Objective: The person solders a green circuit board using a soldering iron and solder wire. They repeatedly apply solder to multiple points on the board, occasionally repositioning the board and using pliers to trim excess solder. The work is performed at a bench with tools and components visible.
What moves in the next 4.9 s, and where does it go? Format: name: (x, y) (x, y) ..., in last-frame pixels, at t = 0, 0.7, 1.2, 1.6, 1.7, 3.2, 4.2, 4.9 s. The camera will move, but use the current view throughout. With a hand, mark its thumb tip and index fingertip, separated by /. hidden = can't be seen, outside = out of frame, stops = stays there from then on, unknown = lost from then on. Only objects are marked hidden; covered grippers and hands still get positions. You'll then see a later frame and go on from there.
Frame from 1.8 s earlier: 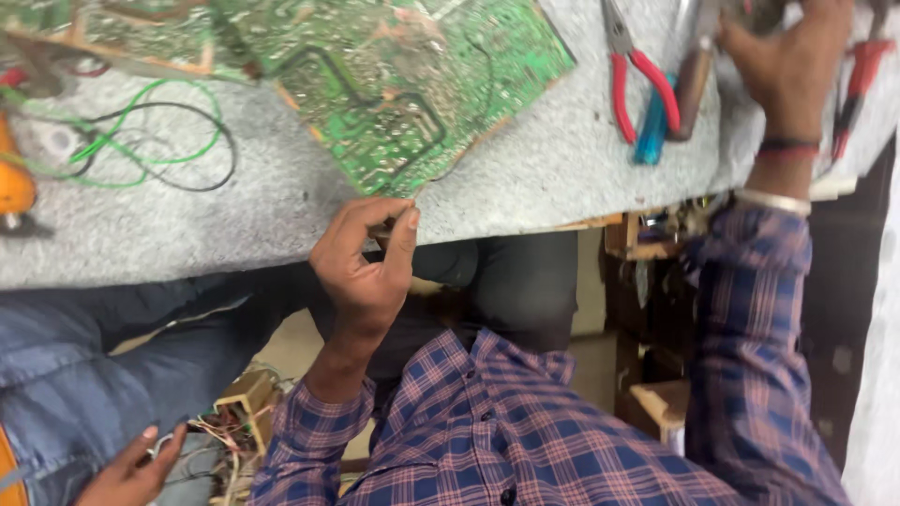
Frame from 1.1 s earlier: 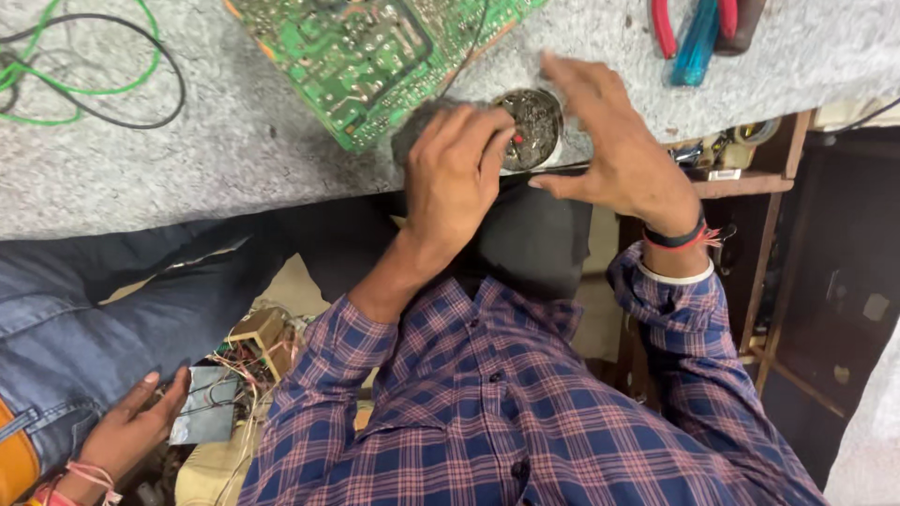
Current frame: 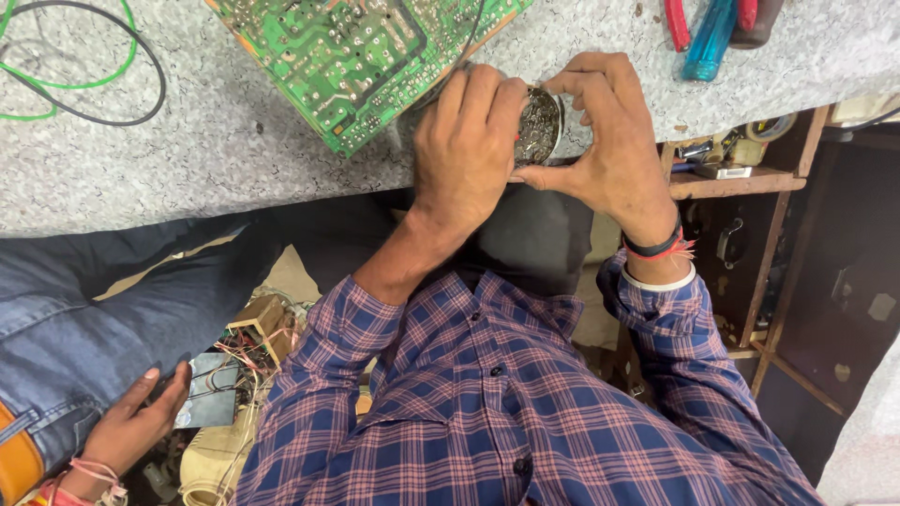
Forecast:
red and black soldering iron: hidden hidden hidden hidden hidden (788, 265) hidden (551, 80)
green circuit board: (363, 46) (363, 46) (363, 46) (363, 46) (363, 46) (363, 46) (391, 2) (388, 22)
small spool of solder wire: hidden hidden hidden (268, 153) (214, 120) (285, 99) hidden hidden
left hand: (518, 105)/(514, 88) (520, 110)/(525, 74) (521, 106)/(521, 94) (319, 111)/(284, 106) (256, 84)/(231, 78) (302, 62)/(287, 57) (359, 64)/(335, 48) (354, 43)/(347, 17)

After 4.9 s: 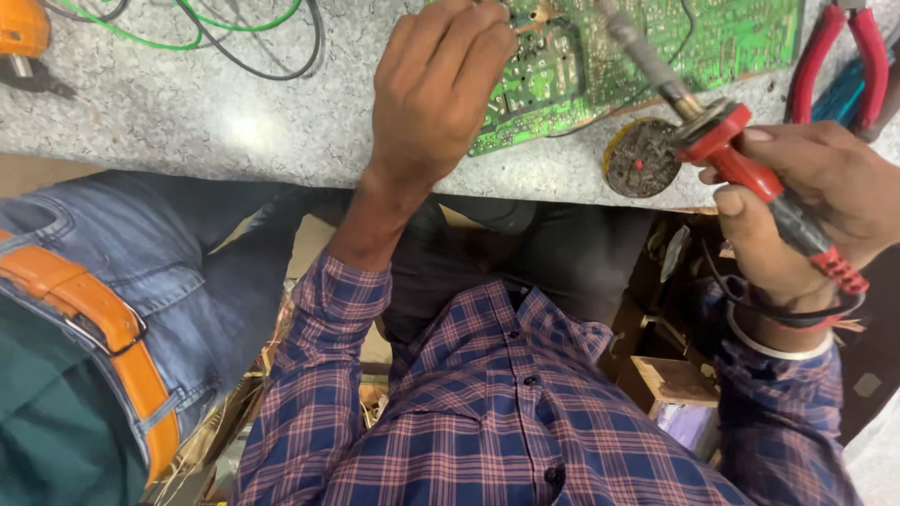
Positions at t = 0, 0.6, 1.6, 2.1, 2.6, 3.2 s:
red and black soldering iron: (714, 134) (700, 156) (682, 147) stops
left hand: (497, 50)/(505, 26) (501, 78)/(510, 56) (512, 68)/(513, 55) (507, 74)/(514, 53) (509, 75)/(521, 52) (504, 76)/(524, 51)
right hand: (726, 188)/(761, 146) (716, 210)/(751, 172) (692, 193)/(722, 161) (694, 193)/(723, 166) (695, 191)/(721, 161) (691, 196)/(699, 147)

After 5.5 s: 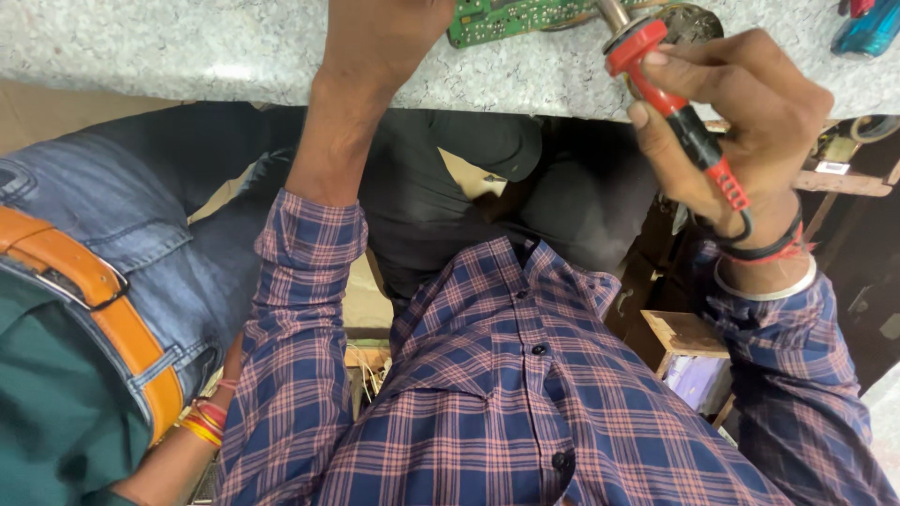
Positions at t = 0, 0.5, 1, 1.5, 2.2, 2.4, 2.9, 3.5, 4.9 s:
red and black soldering iron: (636, 48) (631, 31) (651, 39) (717, 22) (843, 54) (800, 66) (739, 50) outside outside
right hand: (659, 109)/(664, 71) (643, 94)/(649, 58) (653, 88)/(675, 53) (727, 81)/(758, 45) (848, 130)/(884, 83) (811, 144)/(857, 92) (747, 119)/(791, 70) (751, 40)/outside (730, 60)/(752, 15)

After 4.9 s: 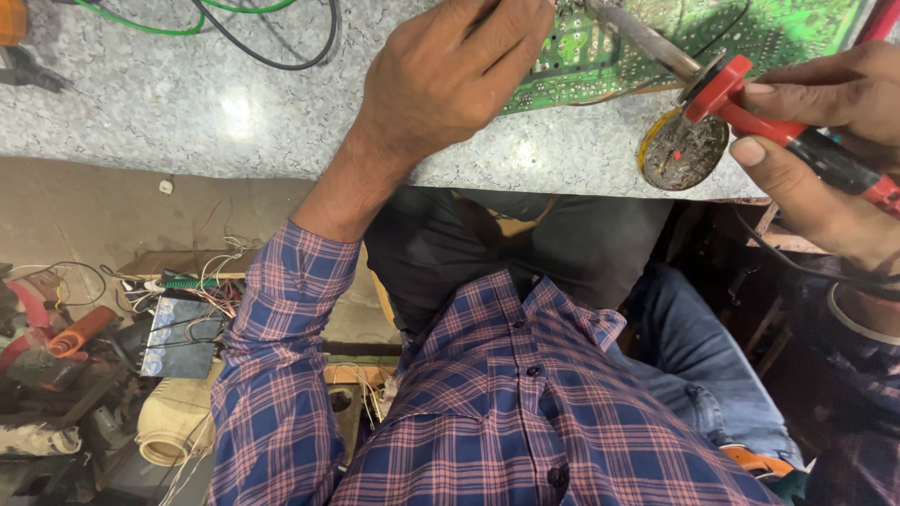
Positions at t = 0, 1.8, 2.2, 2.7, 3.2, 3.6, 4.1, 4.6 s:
red and black soldering iron: (716, 89) (656, 108) (774, 128) (812, 130) (764, 129) (740, 151) (709, 131) (716, 107)
green circuit board: (675, 39) (675, 39) (675, 39) (675, 39) (659, 4) (659, 32) (654, 45) (654, 45)
small spool of solder wire: hidden (514, 40) (337, 162) (196, 260) hidden hidden hidden hidden
left hand: (509, 30)/(533, 4) (473, 31)/(496, 26) (185, 218)/(169, 205) (224, 253)/(223, 240) outside (519, 43)/(539, 9) (512, 46)/(531, 24) (513, 48)/(533, 29)
right hand: (738, 148)/(758, 109) (673, 166)/(679, 140) (780, 190)/(810, 147) (813, 191)/(850, 159) (764, 187)/(806, 141) (745, 204)/(777, 160) (718, 189)/(744, 144) (730, 166)/(756, 121)

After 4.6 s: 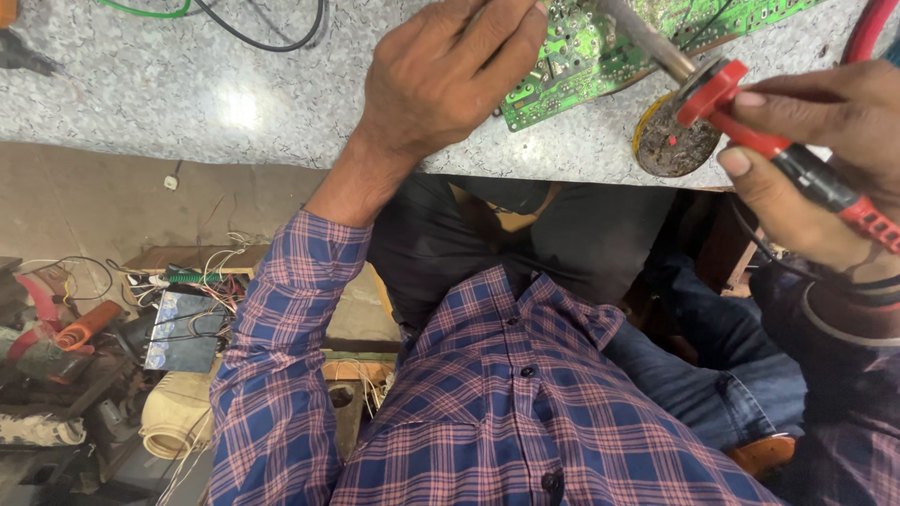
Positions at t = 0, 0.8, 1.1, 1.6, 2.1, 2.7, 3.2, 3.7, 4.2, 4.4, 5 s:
red and black soldering iron: (712, 93) (701, 92) (690, 94) (694, 86) (666, 132) (660, 134) (649, 139) (658, 126) (647, 117) (648, 112) (840, 99)
small spool of solder wire: hidden hidden hidden hidden hidden hidden hidden hidden (511, 42) (505, 34) (478, 6)
left hand: (505, 34)/(525, 13) (508, 30)/(522, 15) (508, 36)/(518, 18) (506, 46)/(515, 31) (506, 54)/(514, 42) (505, 48)/(519, 34) (506, 44)/(521, 30) (499, 35)/(519, 18) (494, 22)/(519, 4) (485, 23)/(508, 6) (183, 354)/(181, 350)
right hand: (727, 153)/(753, 106) (726, 148)/(743, 101) (718, 144)/(729, 98) (733, 136)/(737, 86) (685, 183)/(688, 146) (677, 188)/(680, 153) (659, 186)/(671, 152) (670, 176)/(677, 145) (663, 166)/(667, 138) (667, 163)/(671, 129) (849, 160)/(875, 130)

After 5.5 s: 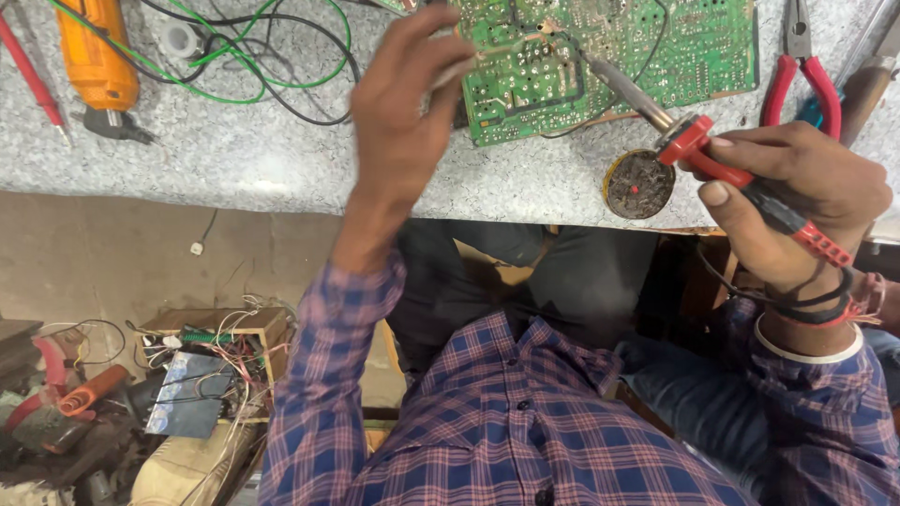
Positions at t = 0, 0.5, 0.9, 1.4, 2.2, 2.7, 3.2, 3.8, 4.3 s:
red and black soldering iron: (685, 141) (647, 126) (641, 116) (641, 115) (617, 157) (610, 158) (606, 155) (733, 127) (736, 134)
small spool of solder wire: (453, 70) hidden hidden hidden (491, 124) (490, 120) (490, 116) (323, 207) (208, 270)
left hand: (452, 82)/(453, 59) (482, 69)/(495, 56) (486, 70)/(499, 60) (491, 92)/(501, 74) (489, 105)/(498, 90) (486, 103)/(500, 88) (488, 97)/(498, 87) (300, 226)/(293, 210) (243, 258)/(239, 247)
right hand: (709, 184)/(728, 159) (674, 171)/(679, 131) (669, 160)/(669, 118) (673, 156)/(666, 121) (640, 199)/(636, 169) (626, 196)/(627, 170) (619, 192)/(621, 168) (746, 176)/(764, 147) (753, 181)/(774, 152)

